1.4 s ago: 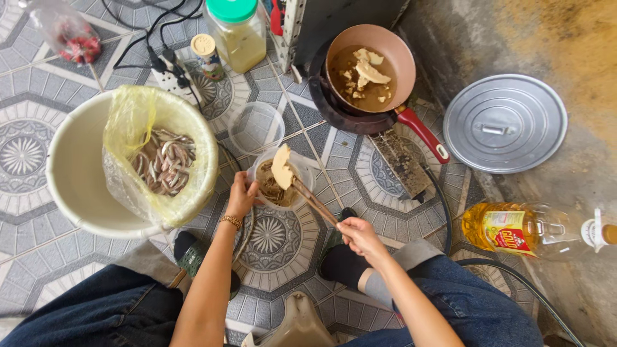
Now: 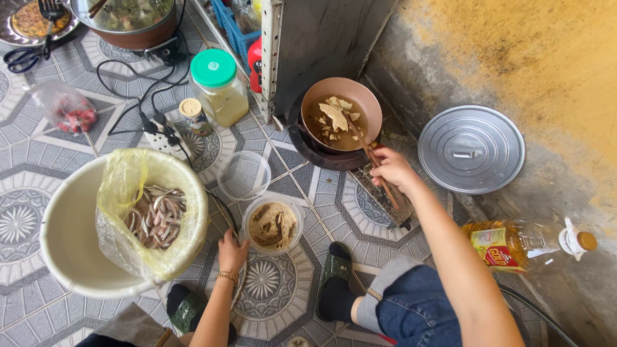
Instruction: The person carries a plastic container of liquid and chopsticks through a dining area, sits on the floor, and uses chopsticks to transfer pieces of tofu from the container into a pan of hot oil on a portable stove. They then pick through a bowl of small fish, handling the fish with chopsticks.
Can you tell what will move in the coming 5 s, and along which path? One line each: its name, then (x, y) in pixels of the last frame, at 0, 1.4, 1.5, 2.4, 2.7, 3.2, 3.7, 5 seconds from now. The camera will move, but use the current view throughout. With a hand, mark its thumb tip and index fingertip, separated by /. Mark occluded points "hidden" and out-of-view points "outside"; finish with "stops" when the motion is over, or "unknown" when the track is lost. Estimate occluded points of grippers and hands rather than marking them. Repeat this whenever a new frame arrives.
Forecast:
long wooden chopsticks: (371, 159) (371, 149) (372, 154) (384, 233) (338, 249) (349, 244) (347, 232) (353, 249)
clear round plastic food container: (273, 225) (275, 223) (275, 222) (279, 221) (282, 229) (283, 228) (283, 229) (289, 219)
large tofu slice: (335, 116) (334, 116) (328, 123) (328, 132) stops
left hand: (251, 235)/(229, 220) (254, 238)/(241, 227) (255, 238)/(242, 227) (264, 236)/(245, 221) (277, 251)/(250, 229) (267, 246)/(248, 218) (266, 248)/(248, 219) (272, 228)/(261, 217)
right hand: (370, 169)/(369, 152) (379, 158)/(376, 151) (381, 163)/(377, 157) (396, 233)/(393, 234) (343, 251)/(345, 252) (352, 241)/(348, 242) (358, 228)/(353, 230) (363, 245)/(353, 244)

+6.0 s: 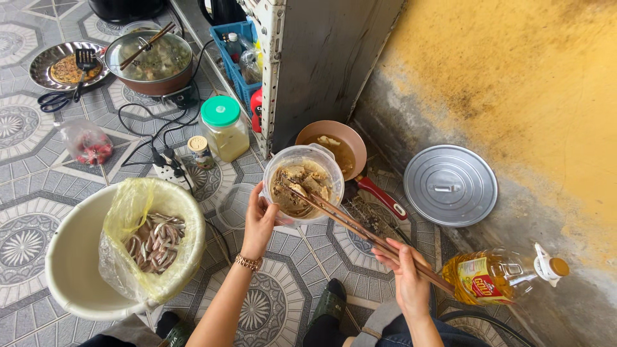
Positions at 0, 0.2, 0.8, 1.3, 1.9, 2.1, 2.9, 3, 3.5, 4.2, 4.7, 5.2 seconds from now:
long wooden chopsticks: (371, 238) (380, 223) (376, 186) (375, 251) (402, 220) (395, 192) (397, 183) (397, 183) (385, 176) (377, 181) (375, 170) (380, 171)
clear round plastic food container: (303, 183) (301, 180) (282, 215) (297, 210) (296, 220) (285, 241) (235, 195) (231, 190) (242, 183) stops
large tofu slice: (315, 168) (315, 168) (315, 168) (315, 168) (315, 168) (315, 168) (315, 168) (315, 168) (315, 168) (339, 159) (337, 147) (342, 156)
crumbly tofu piece: (298, 191) (304, 174) (334, 170) (338, 171) (338, 171) (338, 171) (338, 171) (338, 171) (338, 171) hidden hidden hidden
small tofu piece: hidden hidden hidden hidden (317, 170) (337, 156) (324, 157) (324, 157) (324, 157) hidden hidden hidden
left hand: (276, 206)/(264, 183) (274, 200)/(263, 182) (260, 232)/(252, 221) (275, 231)/(265, 209) (272, 231)/(265, 217) (265, 244)/(256, 234) (237, 211)/(224, 215) (236, 209)/(223, 212) (259, 206)/(256, 207) (268, 188)/(274, 183) (269, 189)/(274, 185) (262, 188)/(266, 184)
right hand: (406, 247)/(388, 241) (423, 234)/(403, 229) (389, 185)/(381, 184) (390, 257)/(382, 249) (432, 226)/(418, 222) (413, 188)/(402, 190) (404, 177)/(397, 179) (403, 180)/(398, 181) (385, 172)/(382, 173) (380, 176)/(377, 176) (384, 169)/(381, 167) (382, 172)/(381, 169)

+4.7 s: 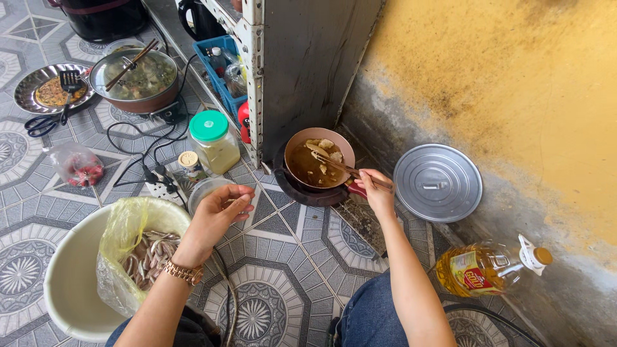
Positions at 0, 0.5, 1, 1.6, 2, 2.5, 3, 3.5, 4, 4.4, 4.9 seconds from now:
long wooden chopsticks: (353, 172) (358, 171) (355, 170) (360, 179) (352, 184) (353, 174) (361, 174) (387, 179) (390, 185) (369, 242) (368, 243)
clear round plastic food container: (209, 193) (209, 193) (209, 193) (209, 193) (209, 193) (209, 193) (209, 193) (218, 192) (235, 197) (250, 215) (257, 231)
large tofu slice: (317, 150) (322, 158) (317, 146) (334, 164) (311, 173) (311, 156) stops
left hand: (246, 198)/(251, 193) (240, 198)/(244, 193) (240, 200)/(243, 194) (244, 202)/(248, 194) (243, 200)/(246, 193) (238, 200)/(240, 194) (228, 205)/(223, 202) (231, 208)/(239, 219) (244, 227)/(242, 231) (259, 230)/(256, 238) (266, 235)/(265, 241)
right hand: (361, 169)/(358, 168) (360, 173)/(360, 170) (351, 168)/(350, 163) (363, 178)/(361, 174) (360, 174)/(356, 183) (356, 169)/(353, 169) (367, 172)/(364, 171) (417, 178)/(410, 181) (428, 189)/(419, 192) (400, 251)/(394, 247) (398, 252)/(390, 252)

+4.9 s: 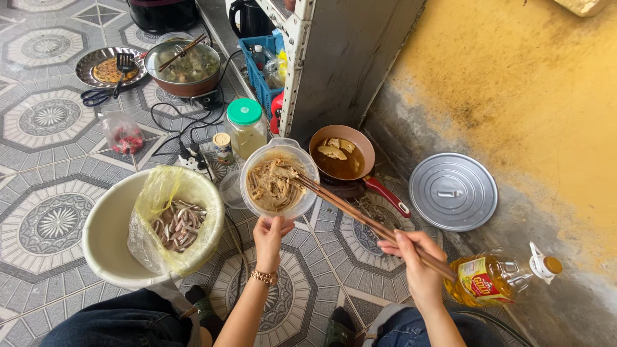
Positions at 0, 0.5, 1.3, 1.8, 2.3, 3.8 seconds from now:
long wooden chopsticks: (374, 226) (369, 221) (374, 207) (382, 191) (388, 200) (337, 277)
clear round plastic food container: (280, 181) (295, 180) (307, 164) (292, 166) (297, 170) (282, 244)
oblong tofu piece: hidden hidden (305, 157) (338, 160) (329, 166) (329, 166)
left hand: (279, 213)/(277, 219) (285, 214)/(288, 215) (294, 189)/(295, 189) (279, 194)/(279, 197) (282, 202)/(279, 205) (274, 273)/(262, 263)
right hand: (402, 236)/(394, 236) (404, 233)/(391, 228) (408, 219)/(396, 216) (395, 194)/(390, 192) (417, 203)/(405, 200) (356, 272)/(351, 276)

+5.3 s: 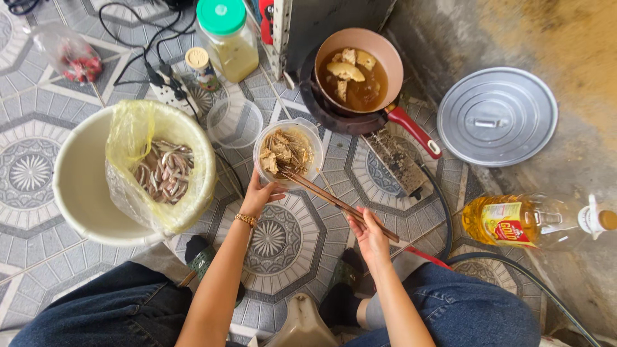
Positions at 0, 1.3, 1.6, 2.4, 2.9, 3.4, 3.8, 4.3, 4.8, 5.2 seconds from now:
long wooden chopsticks: (339, 203) (369, 190) (375, 195) (377, 172) (423, 132) (428, 129) (425, 137) (421, 125) (406, 100) (391, 84)
clear round plastic food container: (288, 153) (299, 127) (286, 116) (291, 109) (281, 126) (261, 159) (232, 123) (237, 113) stops
crumbly tofu chunk: (269, 163) (283, 135) (283, 129) (297, 103) (365, 91) (362, 91) (362, 91) (362, 91) hidden hidden
left hand: (279, 179)/(262, 154) (280, 158)/(266, 131) (272, 150)/(255, 125) (283, 147)/(264, 122) (274, 155)/(253, 133) (260, 176)/(242, 169) (240, 139)/(219, 143) (256, 143)/(247, 135) (238, 162)/(239, 134) (245, 130)/(243, 106)
right hand: (368, 210)/(358, 209) (408, 205)/(395, 201) (407, 209)/(397, 202) (429, 192)/(410, 188) (446, 129)/(434, 130) (451, 134)/(440, 132) (448, 136)/(436, 136) (436, 126)/(428, 124) (408, 100)/(407, 94) (389, 85)/(388, 79)

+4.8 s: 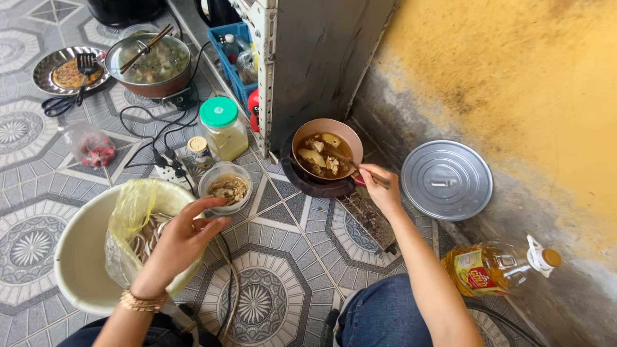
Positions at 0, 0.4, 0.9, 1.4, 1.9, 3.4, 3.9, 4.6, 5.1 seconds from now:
long wooden chopsticks: (361, 169) (348, 158) (371, 167) (368, 166) (362, 168) (359, 159) (348, 163) (348, 164) (347, 171)
large tofu slice: (311, 156) (314, 157) (332, 172) (336, 167) (309, 155) (323, 139) (321, 140) (308, 145) (311, 149)
left hand: (224, 221)/(225, 200) (231, 197)/(230, 179) (225, 203)/(225, 184) (224, 202)/(223, 183) (221, 201)/(221, 183) (217, 194)/(217, 178) (211, 194)/(211, 178) (210, 192)/(208, 176) (206, 202)/(205, 184)
right hand: (362, 169)/(361, 164) (346, 158)/(346, 154) (372, 169)/(370, 166) (373, 167)/(373, 165) (370, 160)/(368, 165) (366, 160)/(364, 157) (358, 159)/(354, 159) (354, 162)/(352, 160) (357, 170)/(354, 168)

